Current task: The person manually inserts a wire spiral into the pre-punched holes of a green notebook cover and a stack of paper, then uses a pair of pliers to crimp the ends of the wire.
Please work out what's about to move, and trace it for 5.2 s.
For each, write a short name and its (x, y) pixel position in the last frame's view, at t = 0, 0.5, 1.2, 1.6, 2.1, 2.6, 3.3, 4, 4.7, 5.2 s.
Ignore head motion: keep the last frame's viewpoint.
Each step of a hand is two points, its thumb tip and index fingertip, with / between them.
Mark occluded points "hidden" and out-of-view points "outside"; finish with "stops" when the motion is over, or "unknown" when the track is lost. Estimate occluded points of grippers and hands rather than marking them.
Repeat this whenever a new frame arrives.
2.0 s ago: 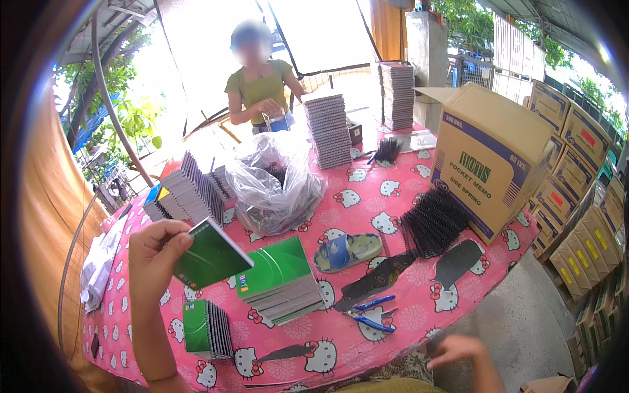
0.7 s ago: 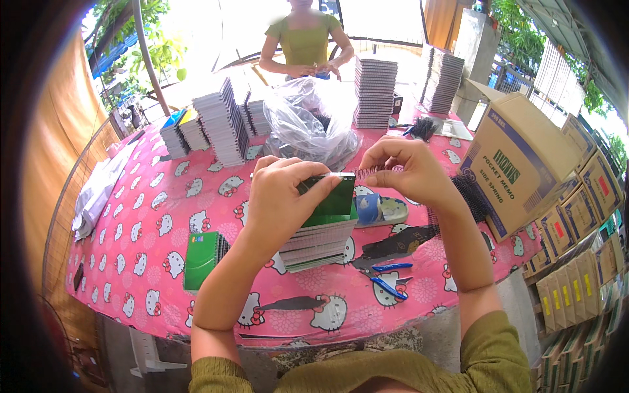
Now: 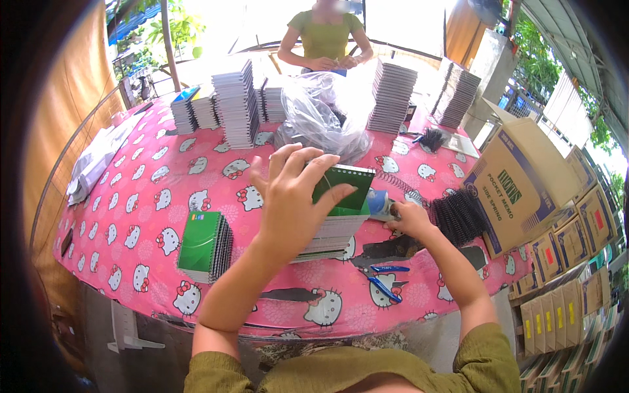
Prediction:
blue and grey slipper: (381, 205) (427, 126) (400, 123) (341, 135) (391, 203) stops
blue-handled pliers: (377, 277) (377, 277) (377, 277) (377, 277) (377, 277) (383, 264) (357, 279) (360, 290) stops
green notebook: (346, 189) (353, 189) (343, 184) (344, 185) (343, 172) (324, 207) (222, 208) (198, 239) stops
green notebook: (346, 211) (346, 211) (346, 211) (346, 211) (346, 211) (346, 211) (346, 211) (346, 211) (348, 179) (353, 186)
black wire spiral: (395, 183) (399, 178) (379, 169) (357, 168) (350, 152) (351, 207) (197, 186) (215, 241) stops
black wire spiral: hidden hidden hidden hidden hidden hidden hidden hidden (414, 175) (394, 172)
left hand: (345, 187)/(329, 163) (353, 181)/(338, 161) (329, 176)/(303, 146) (309, 176)/(296, 151) (326, 167)/(314, 156) (341, 242)/(333, 237) (178, 222)/(174, 238) (174, 242)/(161, 241) (338, 168)/(333, 157) (359, 171)/(344, 162)
right hand: (388, 227)/(395, 208) (410, 151)/(401, 129) (391, 152)/(377, 129) (369, 150)/(360, 127) (392, 221)/(402, 202) (380, 277)/(386, 252) (359, 294)/(362, 271) (428, 217)/(436, 214) (409, 182)/(406, 168) (390, 172)/(384, 165)

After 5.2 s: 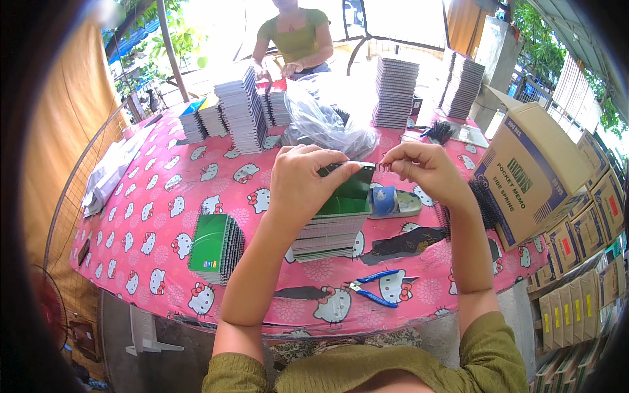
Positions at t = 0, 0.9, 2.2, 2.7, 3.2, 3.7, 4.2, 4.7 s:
blue and grey slipper: (395, 202) (395, 202) (374, 143) (372, 124) (393, 165) (393, 205) stops
blue-handled pliers: (370, 287) (370, 287) (370, 287) (370, 287) (370, 287) (364, 286) (367, 246) (367, 249)
green notebook: (348, 183) (344, 182) (351, 183) (330, 180) (320, 180) (310, 199) (315, 203) (316, 204)
black wire spiral: (393, 167) (378, 163) (396, 170) (359, 165) (330, 161) (336, 199) (341, 200) (341, 201)
left hand: (356, 168)/(343, 161) (348, 173)/(337, 156) (363, 174)/(336, 140) (326, 163)/(297, 136) (311, 173)/(302, 158) (338, 231)/(333, 224) (336, 237)/(332, 230) (332, 239)/(330, 232)
right hand: (389, 167)/(384, 161) (375, 162)/(377, 156) (403, 165)/(386, 139) (376, 154)/(362, 132) (394, 171)/(399, 159) (369, 296)/(371, 274) (370, 262)/(374, 229) (367, 265)/(372, 233)

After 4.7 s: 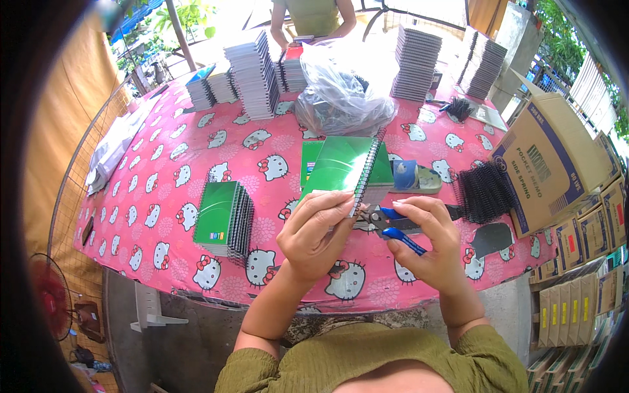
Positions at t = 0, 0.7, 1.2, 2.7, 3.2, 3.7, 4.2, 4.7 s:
blue and grey slipper: (415, 178) (415, 178) (415, 178) (415, 178) (415, 178) (415, 178) (423, 120) (433, 93)
blue-handled pliers: (391, 224) (368, 238) (380, 264) stops
green notebook: (341, 171) (338, 173) (210, 218) (214, 211) stops
green notebook: (312, 159) (312, 159) (312, 159) (374, 149) stops
black wire spiral: (369, 169) (359, 171) (226, 214) stops
left hand: (352, 211)/(352, 203) (326, 207)/(322, 202) (219, 177)/(220, 171) (354, 128)/(355, 127) (378, 128)/(360, 120) (371, 138)/(359, 125) (378, 147)/(355, 126) (374, 141)/(343, 90)
right hand: (389, 241)/(397, 206) (377, 246)/(368, 233) (436, 187)/(443, 177) (414, 146)/(413, 131) (406, 136)/(404, 132) (416, 117)/(413, 109) (423, 142)/(425, 120) (419, 125)/(407, 101)

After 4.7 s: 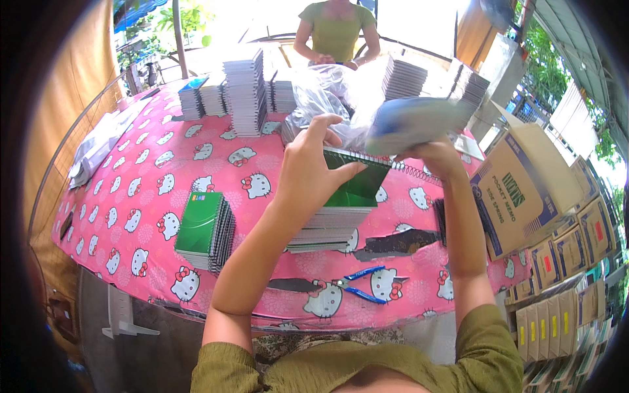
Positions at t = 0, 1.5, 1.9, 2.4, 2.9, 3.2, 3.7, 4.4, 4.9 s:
blue and grey slipper: (418, 125) (397, 197) stops
blue-handled pliers: (358, 284) (354, 286) (369, 247) (346, 275) (341, 284) stops
green notebook: (360, 175) (330, 191) (330, 194) (196, 204) (200, 219) stops
green notebook: (350, 200) (350, 200) (350, 200) (350, 200) (350, 200) (350, 200) (350, 200) (361, 185) (351, 182)
black wire spiral: (403, 168) (357, 195) (355, 199) (177, 184) (218, 222) stops
left hand: (361, 167)/(337, 117) (349, 230)/(342, 220) (345, 230)/(337, 225) (161, 216)/(162, 231) (173, 229)/(166, 227) outside/(384, 368) (346, 305)/(419, 236) (361, 177)/(355, 162) (358, 163)/(353, 153)
right hand: (403, 154)/(394, 131) (360, 297)/(358, 276) (370, 261)/(376, 232) (346, 289)/(348, 268) (390, 237)/(399, 222) (432, 211)/(441, 207) (436, 203)/(438, 201) (405, 175)/(404, 163) (405, 171)/(407, 160)

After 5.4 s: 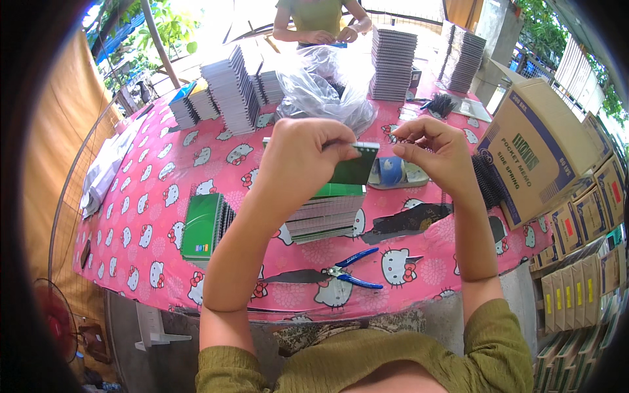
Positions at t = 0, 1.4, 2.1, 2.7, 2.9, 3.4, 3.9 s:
blue and grey slipper: (398, 173) (398, 173) (376, 124) (359, 114) (360, 107) (397, 178) (394, 181)
blue-handled pliers: (350, 270) (350, 270) (350, 270) (350, 270) (350, 270) (350, 270) (376, 248)
green notebook: (352, 165) (351, 171) (353, 166) (344, 161) (342, 164) (334, 136) (319, 178)
black wire spiral: (411, 143) (415, 158) (412, 155) (368, 144) (347, 144) (336, 123) (343, 185)
left hand: (350, 155)/(347, 142) (343, 166)/(333, 147) (353, 166)/(331, 144) (316, 150)/(296, 126) (301, 158)/(288, 135) (307, 150)/(289, 140) (338, 215)/(328, 215)
right hand: (394, 149)/(396, 136) (435, 119)/(428, 112) (405, 135)/(389, 113) (373, 132)/(358, 110) (366, 136)/(353, 117) (411, 197)/(416, 178) (379, 266)/(381, 235)

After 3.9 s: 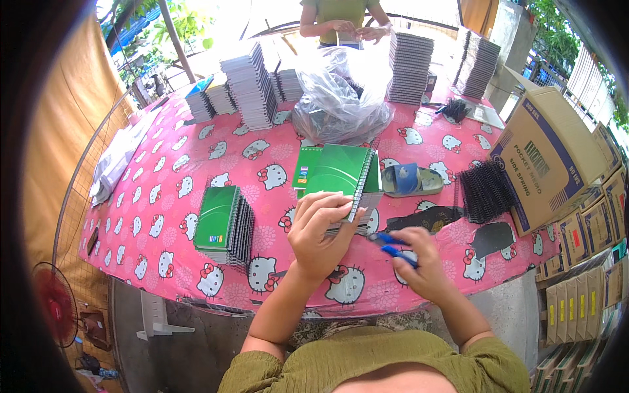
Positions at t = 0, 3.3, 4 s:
blue-handled pliers: (391, 246) (374, 266) (374, 266)
green notebook: (339, 175) (220, 213) (220, 213)
black wire spiral: (361, 183) (238, 216) (238, 216)
left hand: (356, 211)/(348, 210) outside outside

